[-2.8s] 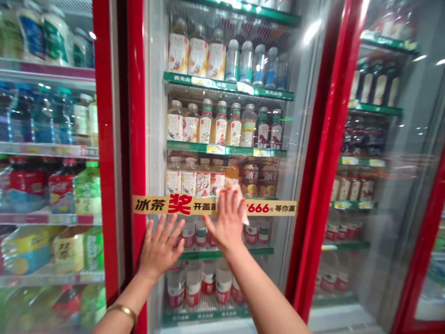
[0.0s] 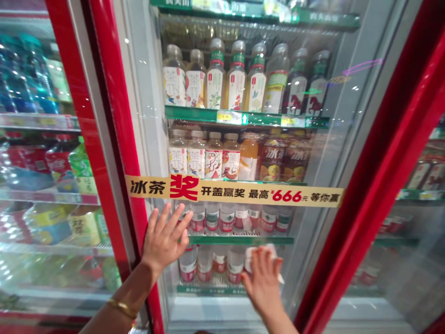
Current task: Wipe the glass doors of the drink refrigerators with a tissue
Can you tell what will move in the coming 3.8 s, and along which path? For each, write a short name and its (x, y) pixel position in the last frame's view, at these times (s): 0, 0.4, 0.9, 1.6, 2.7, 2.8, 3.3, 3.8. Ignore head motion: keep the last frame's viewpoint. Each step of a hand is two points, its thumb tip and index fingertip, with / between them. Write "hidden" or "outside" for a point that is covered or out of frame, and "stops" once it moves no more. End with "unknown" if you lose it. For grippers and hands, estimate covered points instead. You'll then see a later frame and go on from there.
white tissue: (263, 259) (216, 254) (275, 264) (197, 264) (193, 282) (216, 279) (193, 266) (319, 227)
right hand: (247, 266)/(257, 248) (195, 280)/(196, 252) (249, 265)/(277, 266) (173, 294)/(174, 267) (174, 309)/(168, 285) (196, 306)/(188, 289) (170, 292)/(171, 264) (293, 238)/(312, 224)

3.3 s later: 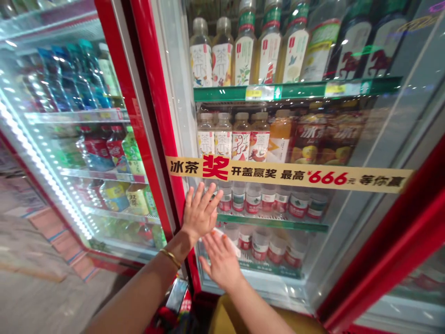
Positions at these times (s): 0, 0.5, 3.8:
white tissue: (222, 240) (365, 216) (315, 199)
right hand: (204, 258)/(204, 236) (329, 226)/(356, 212) (279, 215)/(307, 189)

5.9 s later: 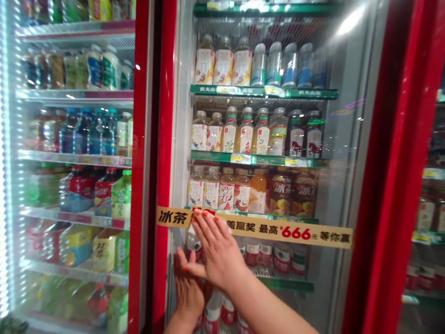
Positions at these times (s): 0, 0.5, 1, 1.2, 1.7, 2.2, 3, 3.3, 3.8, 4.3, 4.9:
white tissue: (210, 224) (268, 236) (291, 244) (324, 245) (335, 222) (277, 212) (171, 214) (182, 202) (206, 270) (206, 301) (181, 272)
right hand: (180, 271)/(193, 222) (238, 257)/(265, 231) (267, 259)/(295, 237) (282, 252)/(314, 237) (290, 229)/(323, 214) (256, 228)/(285, 207) (160, 237)/(165, 202) (190, 234)/(180, 201) (302, 265)/(304, 245) (297, 269)/(300, 252) (297, 270)/(296, 250)

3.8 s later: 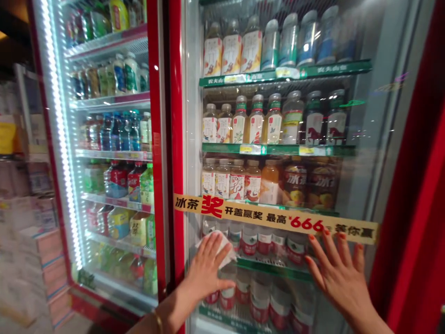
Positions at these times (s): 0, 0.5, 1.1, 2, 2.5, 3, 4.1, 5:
white tissue: (217, 249) (217, 274) (197, 249) (201, 248) (222, 263) (246, 281) (311, 294) outside
left hand: (237, 273)/(228, 232) (241, 296)/(232, 261) (231, 278)/(213, 253) (226, 265)/(206, 238) (238, 281)/(228, 252) (261, 315)/(263, 277) (311, 313)/(333, 310) (278, 333)/(286, 305)
right hand: (314, 254)/(315, 235) (309, 258)/(312, 241) (309, 259)/(309, 240) (308, 257)/(314, 241) (310, 259)/(313, 242) (327, 266)/(334, 248) outside outside

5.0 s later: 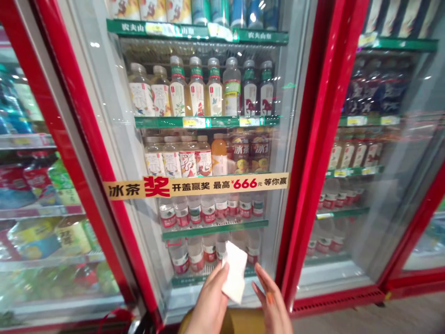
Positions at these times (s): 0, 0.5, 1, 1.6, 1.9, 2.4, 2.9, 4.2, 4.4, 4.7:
white tissue: (234, 271) (272, 253) (256, 234) (262, 215) (263, 238) (276, 197) (273, 179) (279, 202) (225, 221) (239, 234)
left hand: (228, 271)/(236, 250) (173, 266)/(166, 240) (179, 229)/(170, 217) (179, 230)/(170, 218) (178, 230)/(170, 218) (178, 230)/(170, 218) (178, 231)/(170, 220) (171, 235)/(159, 223) stops
right hand: (269, 293)/(261, 270) (280, 250)/(283, 238) (238, 240)/(250, 223) (237, 230)/(253, 215) (246, 240)/(254, 226) (251, 207)/(267, 193) (246, 191)/(266, 176) (259, 211)/(277, 196) (206, 236)/(213, 217) (228, 243)/(228, 228)

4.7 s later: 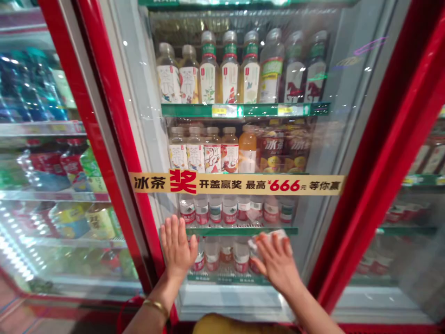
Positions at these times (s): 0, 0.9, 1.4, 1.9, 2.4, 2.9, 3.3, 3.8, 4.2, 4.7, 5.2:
white tissue: (268, 241) (215, 263) (212, 273) (224, 229) (285, 264) (268, 207) (224, 196) (237, 201) (256, 193) (288, 192) (257, 182)
left hand: (192, 234)/(181, 222) (191, 236)/(181, 222) (191, 236)/(181, 222) (192, 234)/(181, 222) (193, 234)/(182, 222) (192, 234)/(182, 224) (192, 234)/(182, 223) (190, 234)/(180, 223) (198, 204)/(192, 187) (200, 205)/(193, 187) (192, 216)/(171, 196)
right hand: (254, 250)/(255, 233) (209, 271)/(203, 258) (211, 281)/(198, 272) (226, 241)/(229, 223) (280, 259)/(302, 253) (251, 217)/(262, 196) (211, 213)/(221, 185) (230, 211)/(242, 185) (248, 204)/(262, 180) (271, 202)/(286, 179) (226, 197)/(232, 174)

